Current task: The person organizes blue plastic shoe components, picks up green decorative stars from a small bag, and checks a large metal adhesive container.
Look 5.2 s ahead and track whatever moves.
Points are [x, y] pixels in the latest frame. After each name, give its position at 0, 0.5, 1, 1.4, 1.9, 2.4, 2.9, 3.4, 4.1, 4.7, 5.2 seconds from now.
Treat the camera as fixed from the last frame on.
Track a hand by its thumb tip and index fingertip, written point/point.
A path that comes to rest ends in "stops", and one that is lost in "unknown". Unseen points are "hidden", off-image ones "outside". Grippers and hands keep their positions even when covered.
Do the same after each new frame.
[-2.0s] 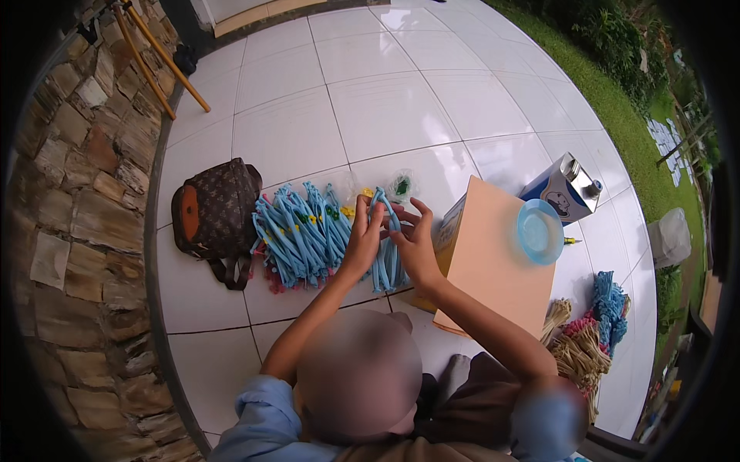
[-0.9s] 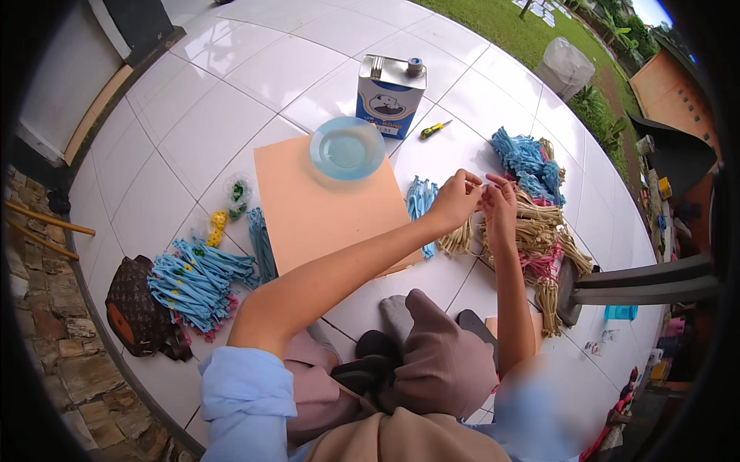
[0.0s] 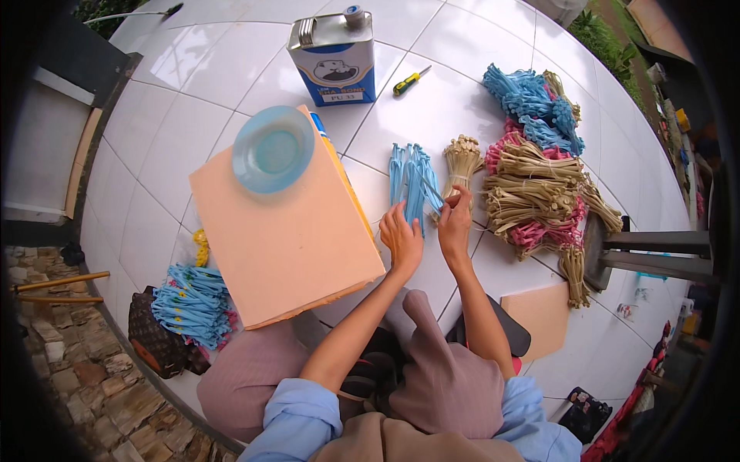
light blue plastic sandal straps: [432, 196] [429, 200] [451, 182] [425, 170] [361, 111] [294, 57] [207, 56] [279, 33] [170, 199] [164, 207] [154, 197]
light blue plastic sandal straps: hidden hidden hidden hidden [436, 197] [384, 130] [341, 180] [396, 200] stops
left hand: [415, 220]/[401, 201] [420, 184]/[400, 179] [455, 188]/[443, 181] [439, 168]/[440, 163] [370, 106]/[396, 128] [311, 54]/[345, 57] [216, 54]/[251, 58] [290, 44]/[316, 53] [168, 243]/[178, 241] [165, 248]/[179, 249] [141, 238]/[159, 224]
right hand: [448, 205]/[454, 186] [430, 223]/[442, 205] [443, 199]/[452, 179] [466, 187]/[477, 166] [481, 173]/[442, 150] [420, 86]/[399, 89] [356, 133]/[372, 117] [405, 134]/[430, 121] [184, 221]/[203, 118] [172, 228]/[206, 134] [182, 246]/[215, 172]

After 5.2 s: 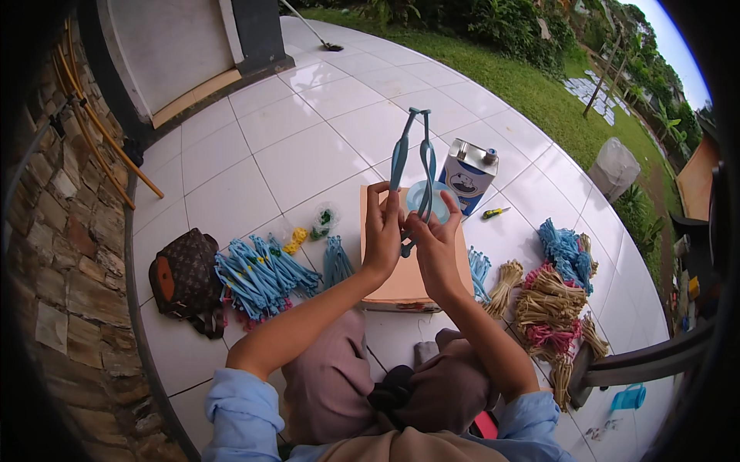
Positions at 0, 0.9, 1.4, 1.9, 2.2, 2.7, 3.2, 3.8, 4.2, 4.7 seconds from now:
light blue plastic sandal straps: [413, 179] [454, 198] [400, 237] [393, 251] [395, 223] [384, 195] [450, 145] [476, 231] [475, 246] [459, 238]
left hand: [392, 189]/[399, 193] [424, 209]/[436, 222] [370, 224]/[320, 161] [379, 258]/[375, 237] [371, 237]/[354, 226] [383, 189]/[373, 187] [391, 167]/[379, 153] [460, 229]/[470, 209] [429, 249]/[430, 242] [411, 251]/[427, 239]
right hand: [416, 212]/[440, 194] [466, 206]/[472, 200] [432, 256]/[437, 219] [413, 263]/[412, 222] [447, 226]/[463, 191] [414, 190]/[403, 176] [452, 127]/[428, 121] [484, 230]/[481, 218] [481, 256]/[475, 218] [466, 241]/[472, 221]

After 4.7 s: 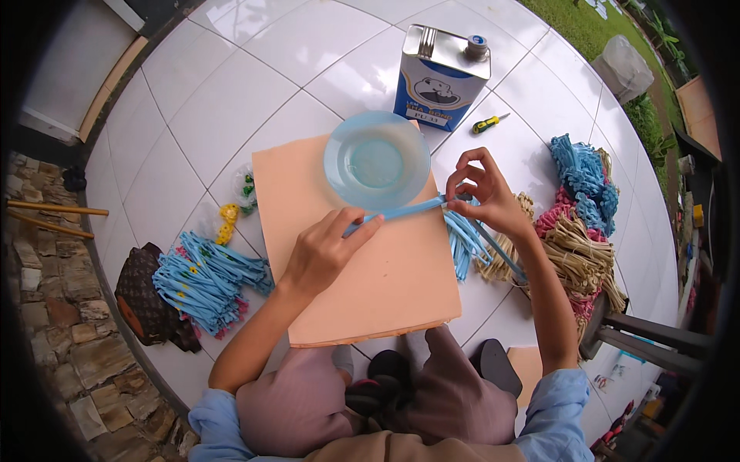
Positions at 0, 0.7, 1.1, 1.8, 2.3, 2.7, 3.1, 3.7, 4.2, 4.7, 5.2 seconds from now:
light blue plastic sandal straps: [437, 204] [435, 203] [433, 204] [428, 204] [422, 203] [420, 216] [415, 219] [411, 213] [421, 203] [424, 202] [451, 223]
left hand: [359, 236]/[381, 219] [358, 235]/[386, 215] [356, 233]/[382, 214] [361, 234]/[396, 209] [362, 231]/[401, 207] [369, 233]/[400, 205] [387, 251]/[406, 208] [382, 245]/[402, 207] [358, 229]/[400, 207] [358, 229]/[400, 205] [381, 250]/[406, 233]
right hand: [450, 207]/[458, 169] [439, 210]/[455, 182] [436, 228]/[464, 195] [440, 231]/[435, 194] [442, 226]/[396, 171] [392, 178]/[368, 158] [388, 180]/[365, 166] [436, 219]/[433, 198] [432, 231]/[423, 204] [439, 230]/[434, 205] [476, 235]/[478, 228]

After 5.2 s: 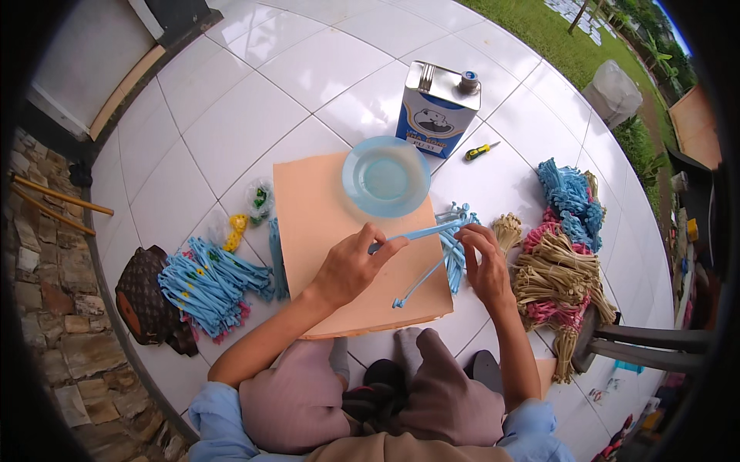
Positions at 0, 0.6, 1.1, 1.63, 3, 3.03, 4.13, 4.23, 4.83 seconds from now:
light blue plastic sandal straps: [442, 230] [481, 152] [287, 176] [350, 249] [599, 381] [603, 360] [431, 221] stops
left hand: [381, 254]/[403, 238] [402, 226]/[475, 269] [233, 128]/[249, 99] [303, 252]/[279, 222] [388, 351]/[320, 248] [395, 319]/[348, 250] [362, 239]/[380, 229] [362, 239]/[380, 230] [362, 242]/[396, 232]
right hand: [464, 241]/[465, 232] [490, 140]/[538, 12] [348, 210]/outside [440, 253]/[399, 95] [665, 355]/[702, 170] [645, 342]/[689, 165] [436, 217]/[470, 155] [437, 217]/[468, 155] [433, 219]/[460, 159]

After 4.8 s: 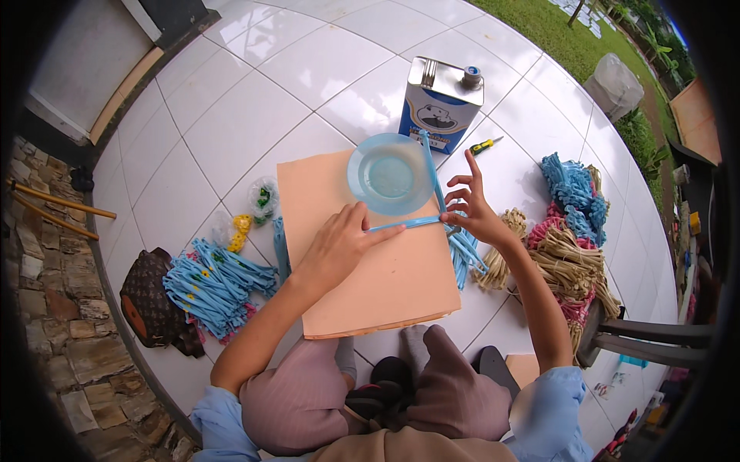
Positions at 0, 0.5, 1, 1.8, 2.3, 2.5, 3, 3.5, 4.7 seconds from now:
light blue plastic sandal straps: [438, 217] [438, 215] [439, 215] [447, 221] [490, 272] [291, 229] [198, 281] [280, 252] hidden
light blue plastic sandal straps: [466, 249] [466, 249] [466, 249] [466, 249] [466, 249] hidden hidden hidden [447, 233]
left hand: [368, 240]/[402, 230] [368, 240]/[402, 226] [366, 239]/[403, 226] [376, 244]/[396, 232] [316, 219]/[286, 191] [199, 293]/[201, 213] [161, 248]/[156, 249] [276, 229]/[266, 231] [466, 290]/[462, 286]
right hand: [439, 216]/[465, 156] [450, 222]/[422, 222] [451, 223]/[424, 220] [446, 224]/[463, 196] [488, 272]/[531, 204] [256, 240]/[380, 60] [233, 277]/[239, 245] [262, 245]/[244, 202] [469, 264]/[479, 245]

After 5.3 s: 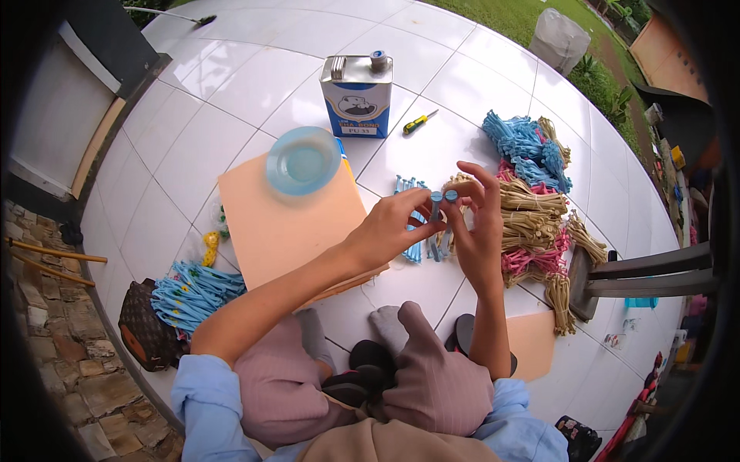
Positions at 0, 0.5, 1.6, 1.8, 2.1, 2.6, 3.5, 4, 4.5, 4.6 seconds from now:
light blue plastic sandal straps: [441, 214] [417, 170] [385, 174] [323, 182] [222, 166] [264, 197] [452, 113] [379, 206] [373, 192] [373, 187]
left hand: [438, 221]/[439, 196] [401, 161]/[410, 157] [327, 214]/[255, 83] [334, 238]/[318, 149] [218, 159]/[275, 174] [263, 223]/[268, 215] [130, 219]/[136, 199] [326, 237]/[319, 217] [297, 229]/[306, 215] [292, 227]/[304, 211]
right hand: [446, 202]/[463, 163] [428, 207]/[453, 170] [447, 196]/[459, 73] [368, 185]/[311, 28] [301, 132]/[325, 31] [296, 152]/[271, 116] [422, 86]/[409, 91] [379, 213]/[389, 195] [380, 193]/[372, 163] [374, 189]/[373, 161]

